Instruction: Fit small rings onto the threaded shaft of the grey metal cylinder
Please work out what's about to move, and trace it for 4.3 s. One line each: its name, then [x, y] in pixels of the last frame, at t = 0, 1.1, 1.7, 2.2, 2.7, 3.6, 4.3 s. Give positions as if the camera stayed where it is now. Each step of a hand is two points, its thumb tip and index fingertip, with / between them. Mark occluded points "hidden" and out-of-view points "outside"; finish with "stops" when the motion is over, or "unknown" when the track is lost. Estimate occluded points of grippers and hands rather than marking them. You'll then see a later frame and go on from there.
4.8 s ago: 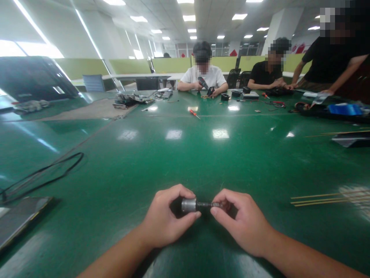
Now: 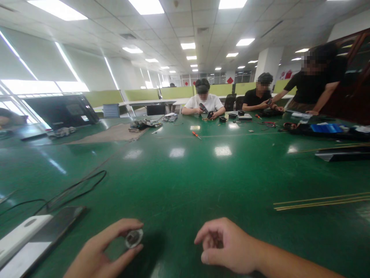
grey metal cylinder with threaded shaft: [134, 238] [198, 214] stops
small metal rings: [213, 239] [210, 214] stops
left hand: [141, 245]/[138, 231] [199, 221]/[202, 212] stops
right hand: [200, 268]/[195, 250] [214, 224]/[207, 211] [210, 224]/[206, 216] [211, 225]/[207, 217] [210, 224]/[208, 218] stops

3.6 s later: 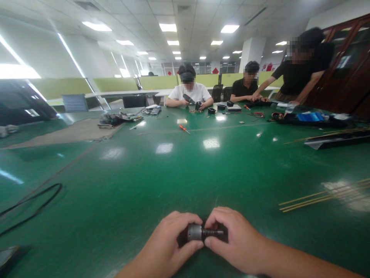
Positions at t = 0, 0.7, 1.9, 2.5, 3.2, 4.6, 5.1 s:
grey metal cylinder with threaded shaft: [197, 232] [196, 232] [195, 232] [195, 231] [194, 229] [191, 226] [191, 226]
small metal rings: [209, 232] [209, 231] [210, 231] [210, 231] [210, 229] [212, 225] [212, 224]
left hand: [200, 243]/[203, 229] [198, 244]/[202, 227] [199, 243]/[202, 227] [198, 242]/[201, 226] [197, 240]/[200, 224] [195, 235]/[199, 219] [194, 234]/[198, 218]
right hand: [211, 243]/[208, 236] [209, 240]/[207, 234] [210, 240]/[209, 236] [210, 240]/[210, 237] [210, 237]/[210, 236] [209, 231]/[212, 234] [209, 230]/[212, 235]

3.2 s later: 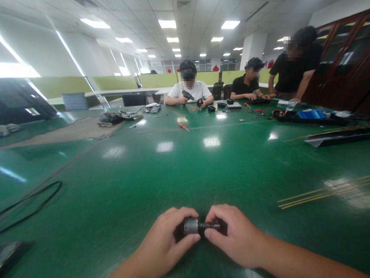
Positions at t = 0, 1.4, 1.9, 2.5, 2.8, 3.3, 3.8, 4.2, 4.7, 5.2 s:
grey metal cylinder with threaded shaft: [193, 225] [190, 222] [189, 222] [189, 221] [188, 220] [188, 221] [188, 220] [186, 221] [186, 221] [177, 207]
small metal rings: [208, 225] [210, 221] [211, 221] [211, 221] [212, 220] [213, 219] [212, 219] [213, 219] [213, 218] [218, 218]
left hand: [195, 236]/[198, 220] [193, 231]/[197, 216] [192, 230]/[197, 215] [192, 229]/[197, 216] [192, 229]/[196, 215] [192, 228]/[196, 216] [192, 228]/[196, 215] [191, 228]/[195, 216] [190, 229]/[195, 216] [182, 211]/[181, 202]
right hand: [208, 233]/[209, 232] [207, 227]/[211, 230] [207, 227]/[211, 231] [208, 227]/[211, 231] [208, 225]/[211, 230] [208, 224]/[211, 231] [209, 224]/[212, 230] [209, 224]/[213, 231] [210, 222]/[215, 231] [217, 212]/[220, 234]

